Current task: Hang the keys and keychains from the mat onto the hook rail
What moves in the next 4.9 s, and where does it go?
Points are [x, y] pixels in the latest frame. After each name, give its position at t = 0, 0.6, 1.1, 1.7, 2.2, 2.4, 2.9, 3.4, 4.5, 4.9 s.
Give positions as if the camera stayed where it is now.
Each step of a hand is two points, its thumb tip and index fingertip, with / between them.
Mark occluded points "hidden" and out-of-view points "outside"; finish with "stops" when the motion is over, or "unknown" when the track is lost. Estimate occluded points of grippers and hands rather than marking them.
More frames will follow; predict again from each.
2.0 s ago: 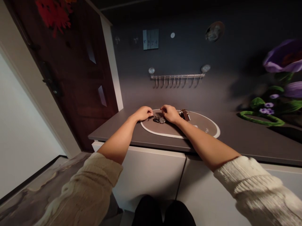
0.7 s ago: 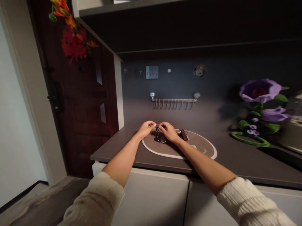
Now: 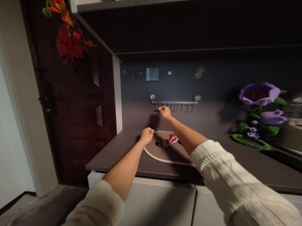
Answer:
pink loop keychain: [173, 139] [173, 139] [173, 139] [173, 139] [173, 139] [173, 139] [171, 148] [172, 144] [169, 135] [169, 135]
left hand: [153, 130]/[154, 134] [152, 130]/[153, 134] [153, 129]/[153, 133] [157, 133]/[157, 134] [159, 138]/[163, 136] [159, 140]/[163, 137] [159, 138]/[159, 140] [157, 130]/[156, 133] [155, 126]/[155, 128] [154, 126]/[153, 127]
right hand: [159, 109]/[158, 110] [158, 109]/[156, 109] [159, 111]/[157, 112] [164, 122]/[163, 122] [167, 136]/[164, 135] [167, 136]/[163, 135] [166, 134]/[163, 134] [167, 132]/[164, 131] [163, 132]/[162, 131] [166, 128]/[164, 128]

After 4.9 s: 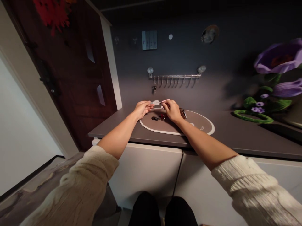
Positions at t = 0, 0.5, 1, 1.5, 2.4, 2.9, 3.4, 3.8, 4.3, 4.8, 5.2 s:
pink loop keychain: [158, 103] [159, 110] [159, 110] [157, 107] [160, 91] [158, 91] [158, 93] stops
left hand: [151, 101]/[151, 103] [154, 105]/[154, 106] [158, 105]/[158, 107] [157, 102]/[157, 104] [154, 103]/[155, 108] [154, 105]/[155, 110] [154, 105]/[155, 110] [154, 106]/[155, 110] [155, 108]/[156, 110] [156, 116]/[154, 114] [154, 119]/[154, 117]
right hand: [164, 103]/[162, 104] [164, 102]/[163, 102] [161, 104]/[159, 104] [160, 104]/[159, 104] [164, 86]/[164, 88] [161, 83]/[160, 84] [161, 85]/[159, 87] [162, 86]/[160, 89] [162, 96]/[161, 98] [159, 115]/[159, 116] [159, 116]/[158, 117]

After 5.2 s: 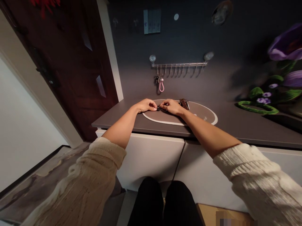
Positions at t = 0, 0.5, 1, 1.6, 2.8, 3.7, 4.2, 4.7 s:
black-headed keys on a ring: [159, 109] [158, 105] [157, 104] [159, 104] [171, 78] [168, 78] stops
left hand: [157, 111]/[157, 109] [157, 103]/[156, 102] [158, 101]/[156, 101] [159, 101]/[157, 101] [159, 102]/[160, 104] stops
right hand: [161, 107]/[160, 108] [161, 106]/[159, 105] [158, 102]/[159, 103] [160, 101]/[161, 102] [172, 75]/[172, 76] unknown

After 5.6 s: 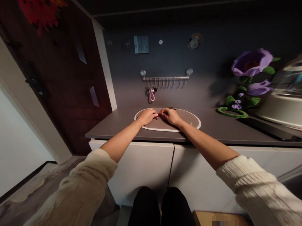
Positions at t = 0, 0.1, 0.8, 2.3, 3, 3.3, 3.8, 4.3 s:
small silver key on a ring: hidden hidden [159, 116] [158, 112] [159, 97] [161, 90] stops
left hand: [158, 114]/[157, 117] [158, 116]/[157, 118] [157, 116]/[157, 117] [154, 109]/[156, 111] [154, 111]/[154, 113] [155, 112]/[155, 115] stops
right hand: [162, 114]/[161, 116] [162, 114]/[160, 116] [161, 115]/[160, 115] [160, 109]/[160, 111] [161, 94]/[162, 95] [163, 86]/[162, 88] [162, 85]/[160, 85] [161, 86]/[159, 86]

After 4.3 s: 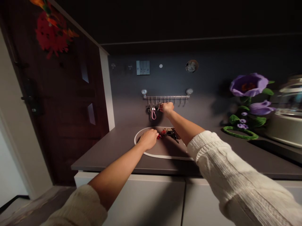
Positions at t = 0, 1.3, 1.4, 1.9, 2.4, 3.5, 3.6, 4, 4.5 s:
left hand: [157, 133]/[156, 137] [155, 132]/[156, 135] [156, 133]/[157, 135] [156, 136]/[158, 134] [157, 135]/[158, 136] [153, 128]/[155, 129] [155, 128]/[155, 129] [157, 128]/[155, 129] [156, 126]/[155, 126]
right hand: [162, 104]/[160, 104] [162, 106]/[161, 106] [162, 108]/[161, 107] [163, 130]/[162, 129] [162, 135]/[160, 136] [161, 131]/[158, 128] [160, 132]/[157, 129] [159, 132]/[158, 131] [159, 132]/[158, 132]

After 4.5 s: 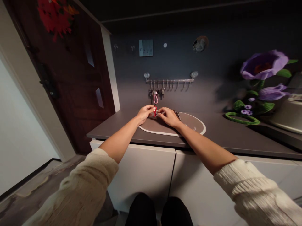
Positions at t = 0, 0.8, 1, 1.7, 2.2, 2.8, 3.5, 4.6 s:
keys with red cord: [155, 114] [156, 113] [157, 113] [163, 111] [165, 111] [164, 115] [173, 102] [169, 93]
left hand: [157, 108]/[156, 108] [158, 106]/[157, 106] [157, 106]/[156, 105] [161, 111]/[161, 110] [158, 107]/[158, 106] [160, 107]/[160, 108] [161, 100]/[161, 102] [160, 112]/[161, 114]
right hand: [159, 114]/[158, 114] [158, 109]/[156, 109] [160, 107]/[159, 107] [166, 101]/[165, 101] [164, 103]/[164, 101] [160, 109]/[159, 109] [172, 96]/[172, 97] [168, 88]/[167, 88]

